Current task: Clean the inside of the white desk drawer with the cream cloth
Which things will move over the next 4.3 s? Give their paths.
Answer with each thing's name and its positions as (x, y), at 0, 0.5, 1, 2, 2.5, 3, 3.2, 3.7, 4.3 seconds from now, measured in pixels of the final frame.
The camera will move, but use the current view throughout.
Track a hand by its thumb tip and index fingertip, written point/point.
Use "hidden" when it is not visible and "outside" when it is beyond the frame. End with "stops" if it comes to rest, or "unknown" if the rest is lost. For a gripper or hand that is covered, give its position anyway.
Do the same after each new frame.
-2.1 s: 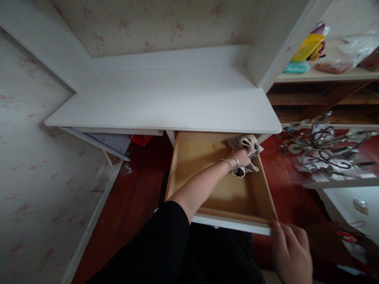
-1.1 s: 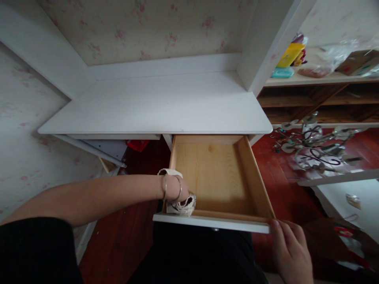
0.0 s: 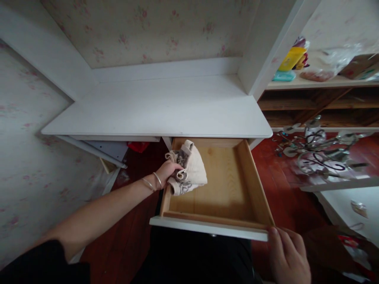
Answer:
cream printed cloth: (189, 169) (193, 178) (193, 176) (195, 149) (219, 154) (248, 160) (256, 185) (218, 214) (182, 172)
left hand: (184, 169)/(188, 161) (199, 178)/(192, 168) (188, 166)/(186, 167) (199, 145)/(195, 141) unknown

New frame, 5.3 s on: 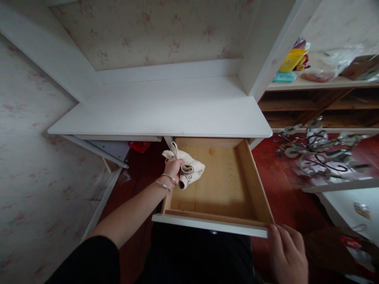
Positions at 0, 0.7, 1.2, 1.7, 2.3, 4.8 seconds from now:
cream printed cloth: (187, 167) (221, 147) (248, 164) (247, 214) (181, 176) (241, 151)
left hand: (186, 159)/(185, 157) (227, 150)/(225, 149) (244, 177)/(248, 172) (226, 218)/(236, 221) (180, 187)/(177, 187) (244, 162)/(246, 157)

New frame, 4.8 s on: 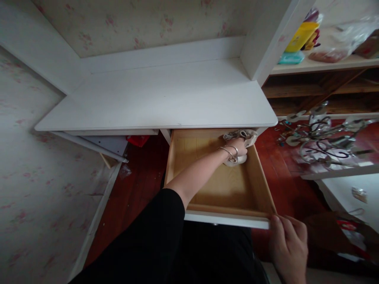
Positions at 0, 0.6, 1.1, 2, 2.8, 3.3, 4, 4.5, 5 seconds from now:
cream printed cloth: (242, 142) (249, 204) (180, 174) (203, 150) (254, 137) (272, 186) (193, 207) (172, 170) (177, 144)
left hand: (246, 153)/(247, 148) (237, 210)/(238, 209) (179, 188)/(177, 191) (195, 152)/(198, 147) (259, 149)/(264, 143) (267, 207)/(282, 211) (175, 211)/(180, 216) (162, 181)/(170, 184) (170, 150)/(178, 151)
right hand: (274, 222)/(269, 220) (274, 221)/(269, 220) (273, 224)/(268, 221) (273, 223)/(267, 220) (276, 221)/(271, 217) (276, 220)/(289, 221) (276, 222)/(284, 221) stops

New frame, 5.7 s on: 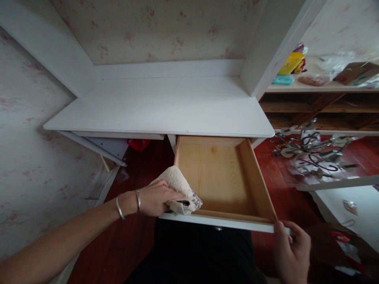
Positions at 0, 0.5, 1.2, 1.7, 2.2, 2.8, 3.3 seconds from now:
cream printed cloth: (179, 191) (262, 216) (263, 180) (253, 155) (280, 212) (192, 207) (177, 181)
left hand: (172, 208)/(185, 207) (262, 237)/(271, 223) (270, 195)/(277, 198) (257, 165)/(269, 165) (276, 227)/(275, 224) (171, 208)/(195, 212) (164, 187)/(182, 184)
right hand: (278, 225)/(282, 224) (284, 228)/(289, 226) (286, 226)/(290, 226) (287, 227)/(290, 225) (284, 228)/(298, 232) (285, 225)/(283, 225) (286, 226)/(285, 226)

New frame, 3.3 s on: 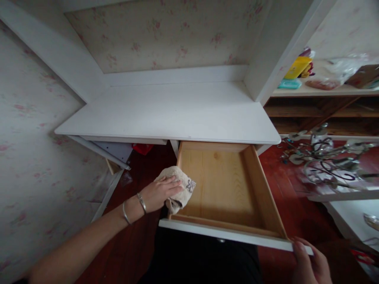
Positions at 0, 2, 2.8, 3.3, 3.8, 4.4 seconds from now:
cream printed cloth: (178, 188) (260, 208) (157, 202) (185, 207) (187, 163) (211, 148)
white-fronted wooden desk drawer: (224, 192) hidden (219, 161) (214, 143) stops
left hand: (166, 194)/(184, 191) (276, 227)/(281, 216) (153, 194)/(150, 192) (179, 196)/(177, 192) (179, 156)/(182, 154) (204, 142)/(208, 138)

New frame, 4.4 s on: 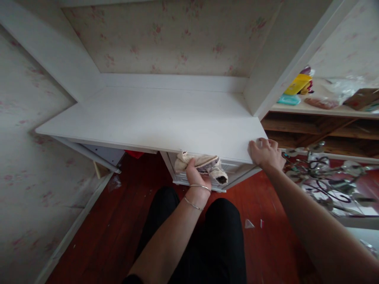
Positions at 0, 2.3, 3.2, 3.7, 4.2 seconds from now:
cream printed cloth: (202, 165) hidden hidden (221, 182) (184, 168)

